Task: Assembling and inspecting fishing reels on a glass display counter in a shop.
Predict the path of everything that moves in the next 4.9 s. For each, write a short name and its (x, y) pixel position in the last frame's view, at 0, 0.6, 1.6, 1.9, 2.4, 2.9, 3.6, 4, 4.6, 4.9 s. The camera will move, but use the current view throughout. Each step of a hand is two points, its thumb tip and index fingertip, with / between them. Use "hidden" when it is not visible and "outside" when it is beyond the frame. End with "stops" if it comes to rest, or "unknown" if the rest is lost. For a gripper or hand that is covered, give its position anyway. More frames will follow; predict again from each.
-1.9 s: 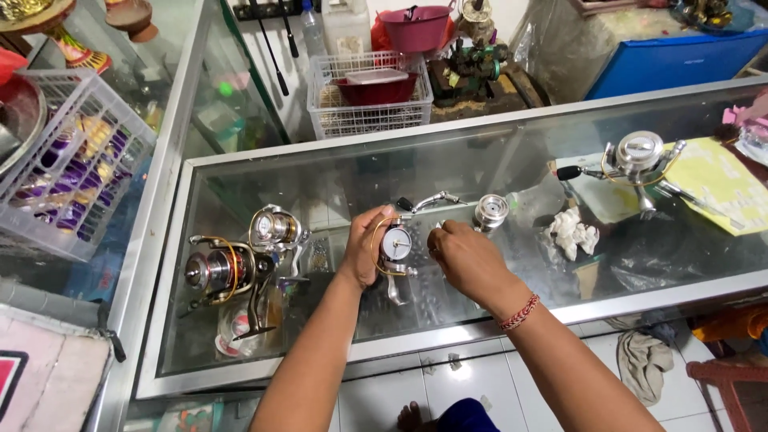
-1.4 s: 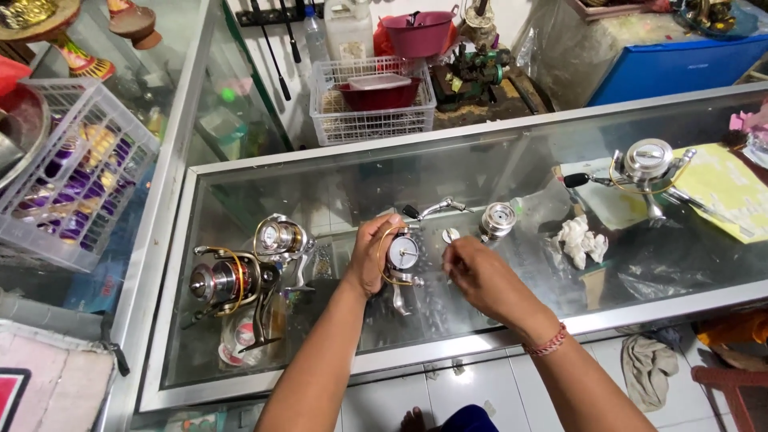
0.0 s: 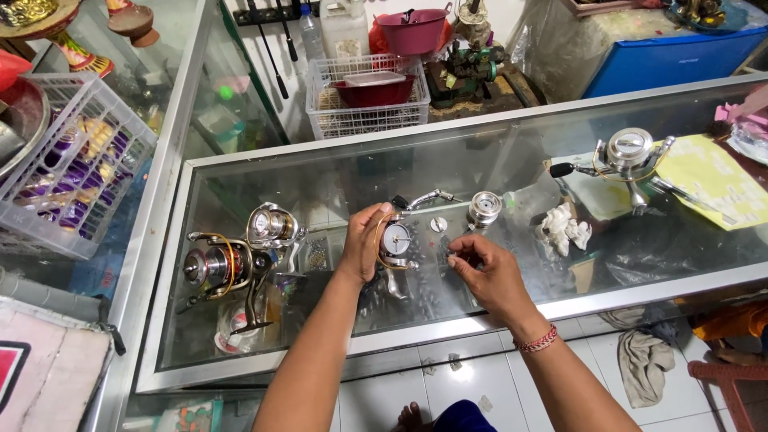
tiny pale washer: hidden hidden (453, 248) (451, 247) (446, 245) (415, 243) hidden hidden hidden hidden
right hand: (447, 259)/(451, 248) (450, 251)/(450, 248) (450, 251)/(448, 239) (452, 247)/(447, 243) (443, 250)/(443, 235) (410, 251)/(413, 235) (473, 249)/(477, 245) (478, 252)/(471, 240) (475, 252)/(469, 248) (473, 240)/(466, 234)

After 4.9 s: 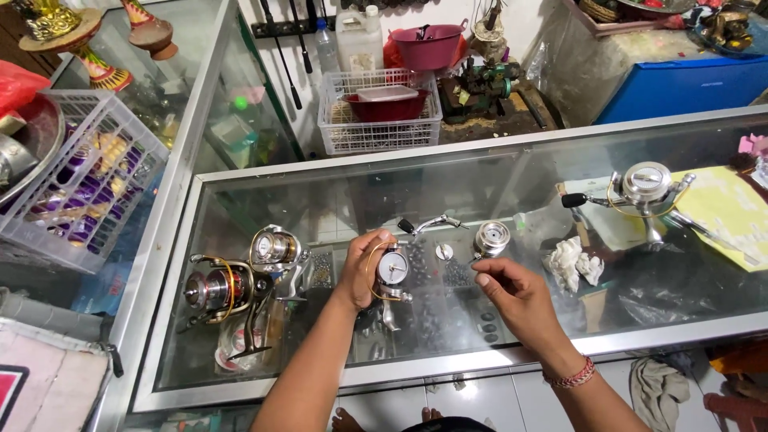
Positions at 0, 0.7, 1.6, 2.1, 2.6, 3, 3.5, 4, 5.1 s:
silver spinning reel body with gold bail: (391, 270) (390, 267) (401, 253) (404, 261) (407, 264) (399, 259) (390, 253) stops
tiny pale washer: hidden hidden (453, 258) (451, 264) (438, 266) (444, 252) hidden hidden hidden
left hand: (389, 230)/(400, 250) (385, 230)/(397, 248) (397, 216)/(404, 228) (403, 227)/(411, 242) (406, 227)/(414, 245) (399, 224)/(403, 241) (389, 220)/(397, 236) stops
right hand: (478, 273)/(472, 266) (459, 254)/(455, 251) (449, 270)/(455, 240) (447, 274)/(452, 246) (435, 277)/(442, 246) (442, 265)/(446, 240) (433, 270)/(428, 261) (428, 271)/(422, 269) (440, 278)/(439, 275)

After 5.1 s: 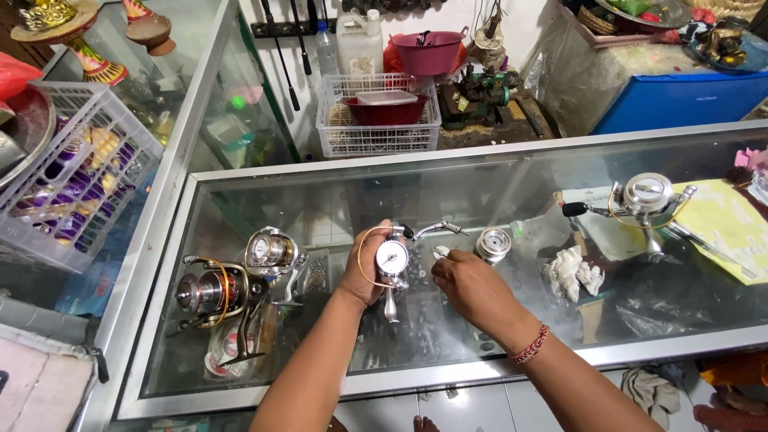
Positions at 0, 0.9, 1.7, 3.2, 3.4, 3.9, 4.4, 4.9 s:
small round silver drag knob: (440, 252) (440, 252) hidden (486, 235) (467, 241) (453, 249) (441, 255) hidden
right hand: (438, 285)/(437, 282) (454, 260)/(445, 257) (447, 264)/(439, 260) (493, 240)/(487, 219) (465, 257)/(461, 233) (443, 262)/(441, 263) (445, 280)/(443, 280) (427, 282)/(429, 278)

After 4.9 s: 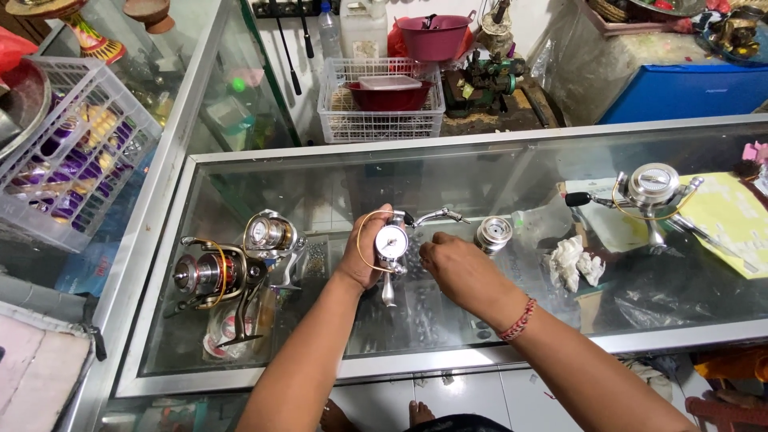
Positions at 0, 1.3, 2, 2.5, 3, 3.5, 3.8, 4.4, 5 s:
tiny pale washer: hidden hidden (429, 254) (418, 252) (409, 250) (409, 247) (409, 251) (410, 250) hidden
left hand: (389, 215)/(398, 225) (390, 214)/(398, 225) (390, 211)/(397, 228) (389, 212)/(397, 227) (395, 211)/(401, 226) (401, 214)/(408, 230) stops
right hand: (428, 269)/(430, 265) (431, 272)/(431, 265) (429, 264)/(424, 245) (417, 259)/(412, 246) (407, 254)/(404, 241) (407, 252)/(408, 244) (404, 256)/(410, 248) (411, 257)/(415, 250) (406, 262)/(410, 251)

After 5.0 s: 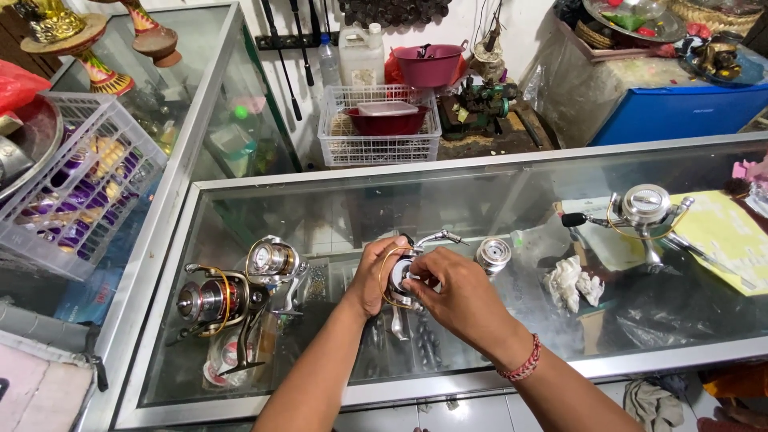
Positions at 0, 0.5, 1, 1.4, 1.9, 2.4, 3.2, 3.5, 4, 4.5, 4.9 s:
left hand: (405, 238)/(412, 257) (392, 233)/(398, 253) (390, 234)/(396, 252) (394, 236)/(399, 250) (397, 237)/(404, 252) (403, 238)/(411, 255) (404, 238)/(411, 255) (407, 239)/(412, 257) (406, 239)/(412, 258) (395, 237)/(402, 254) (394, 237)/(402, 254)
right hand: (406, 285)/(410, 274) (458, 270)/(453, 262) (437, 291)/(437, 287) (438, 291)/(440, 284) (436, 276)/(434, 274) (425, 277)/(420, 274) (420, 277)/(417, 275) (418, 280)/(418, 275) (438, 279)/(434, 269) (452, 269)/(448, 270) (445, 273)/(442, 274)

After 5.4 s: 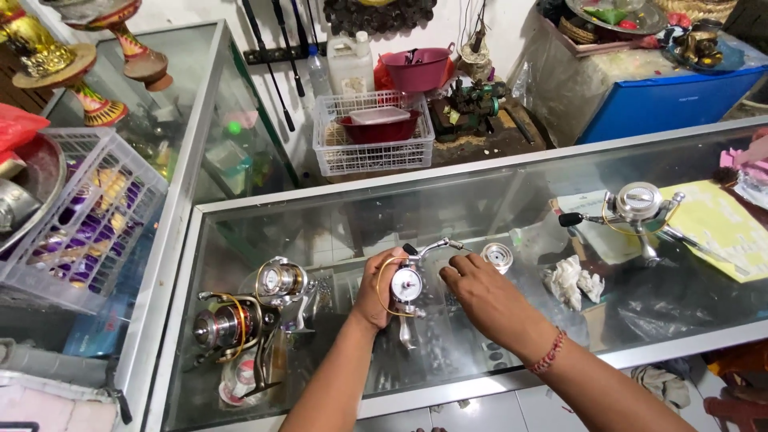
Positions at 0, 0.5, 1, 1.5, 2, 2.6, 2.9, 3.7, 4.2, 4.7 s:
silver spinning reel body with gold bail: (406, 287) (404, 284) (407, 287) (408, 286) (405, 283) (427, 277) (458, 282) (451, 273) (445, 276) (455, 290)
silver reel spool: (496, 257) (496, 257) (496, 257) (496, 257) (490, 257) (494, 254) (500, 252) (490, 246) (484, 252) (488, 280)
left hand: (398, 250)/(407, 267) (400, 251)/(406, 259) (404, 253)/(408, 269) (404, 252)/(406, 270) (395, 249)/(412, 264) (428, 283)/(428, 253) (478, 304)/(464, 262) (476, 287)/(457, 259) (468, 293)/(451, 264) (468, 312)/(466, 281)
right hand: (457, 286)/(451, 285) (487, 297)/(454, 290) (470, 302)/(465, 298) (460, 306)/(456, 285) (483, 274)/(481, 246) (510, 242)/(485, 226) (521, 231)/(478, 226) (487, 262)/(480, 228) (491, 283)/(475, 244) (485, 308)/(495, 279)

